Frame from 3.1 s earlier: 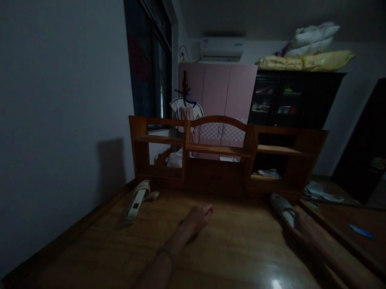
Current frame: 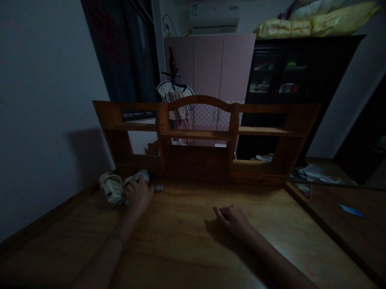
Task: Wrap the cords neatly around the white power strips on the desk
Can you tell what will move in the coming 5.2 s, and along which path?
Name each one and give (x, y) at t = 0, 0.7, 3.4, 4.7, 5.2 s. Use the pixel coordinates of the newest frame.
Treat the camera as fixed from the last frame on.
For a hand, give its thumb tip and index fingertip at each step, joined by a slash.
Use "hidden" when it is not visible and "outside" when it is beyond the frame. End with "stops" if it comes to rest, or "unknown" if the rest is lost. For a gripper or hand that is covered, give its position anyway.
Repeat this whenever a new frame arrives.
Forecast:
white power strip with grey cord: (138, 184) (136, 183) (182, 183) (184, 182) (199, 202)
left hand: (151, 185)/(141, 179) (146, 188)/(133, 179) (183, 193)/(181, 173) (187, 194)/(179, 173) (197, 214)/(195, 187)

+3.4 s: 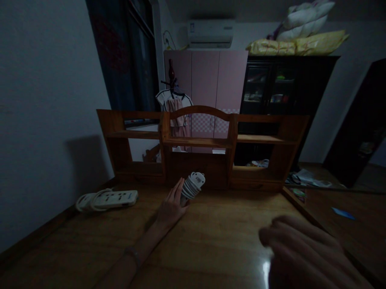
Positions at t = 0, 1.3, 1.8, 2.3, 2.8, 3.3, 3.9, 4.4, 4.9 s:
white power strip with grey cord: (189, 189) (191, 190) (207, 209) (190, 190) (193, 191) (213, 230) (208, 208) (197, 193) (214, 216)
left hand: (187, 200)/(185, 180) (191, 201)/(184, 180) (202, 220)/(200, 194) (190, 201)/(184, 180) (192, 203)/(186, 184) (202, 228)/(215, 226) (201, 217)/(207, 199) (192, 205)/(191, 185) (201, 222)/(213, 211)

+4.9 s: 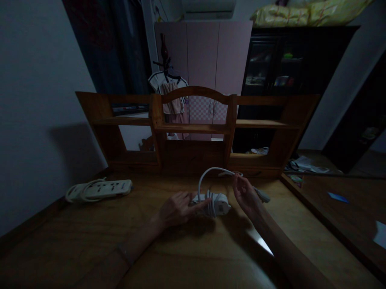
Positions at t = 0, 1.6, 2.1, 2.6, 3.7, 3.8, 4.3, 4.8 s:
white power strip with grey cord: (208, 205) (204, 202) (175, 172) (194, 184) (192, 183) (194, 184) (203, 198) (187, 178)
right hand: (241, 177)/(241, 175) (246, 176)/(248, 174) (229, 182)/(227, 182) unknown

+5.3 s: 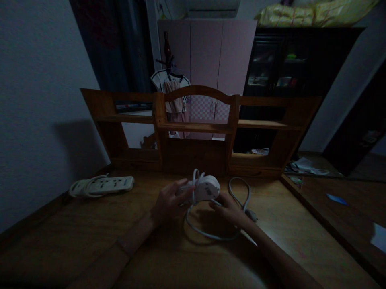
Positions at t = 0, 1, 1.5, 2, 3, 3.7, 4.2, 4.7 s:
white power strip with grey cord: (199, 189) (176, 172) (188, 176) (199, 190) (210, 213) (209, 210) (208, 207) (201, 195)
left hand: (189, 201)/(193, 187) (180, 180)/(170, 165) (188, 186)/(179, 168) (192, 201)/(191, 179) (199, 216)/(208, 199) (198, 217)/(207, 196) (196, 214)/(205, 194) (188, 205)/(199, 184)
right hand: (213, 206)/(208, 202) (231, 178)/(225, 182) (235, 183)/(236, 186) (232, 186)/(241, 173) (208, 209)/(204, 198) (211, 207)/(206, 187) (211, 207)/(207, 193) (212, 195)/(211, 183)

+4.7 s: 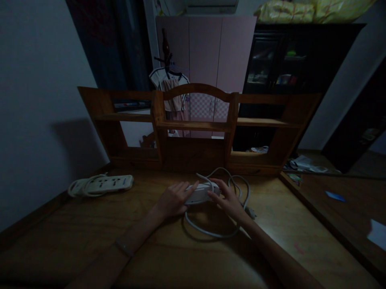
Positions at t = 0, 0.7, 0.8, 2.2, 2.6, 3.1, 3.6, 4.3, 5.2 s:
white power strip with grey cord: (200, 193) (194, 207) (191, 213) (193, 220) (189, 232) (183, 244) (183, 228) (177, 193) (186, 208)
left hand: (187, 203)/(199, 183) (194, 191)/(201, 197) (195, 204)/(201, 199) (188, 225)/(205, 205) (179, 241)/(202, 221) (190, 249)/(199, 246) unknown
right hand: (211, 193)/(210, 181) (216, 185)/(214, 188) (214, 187)/(212, 191) (224, 188)/(223, 200) (213, 195)/(225, 207) (207, 205)/(221, 213) (213, 198)/(209, 190) (208, 212)/(207, 214) (210, 194)/(207, 194)

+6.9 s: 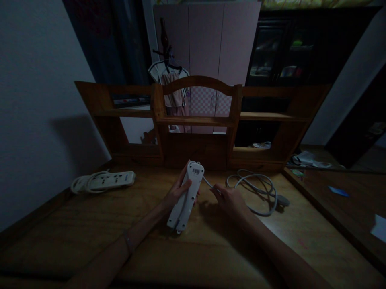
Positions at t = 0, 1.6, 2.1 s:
white power strip with grey cord: (186, 197) (197, 200) (208, 215)
left hand: (192, 181)/(189, 166) (205, 207)/(210, 185) (212, 223)/(220, 209)
right hand: (214, 190)/(214, 194) (214, 203)/(221, 196) (222, 211)/(222, 200)

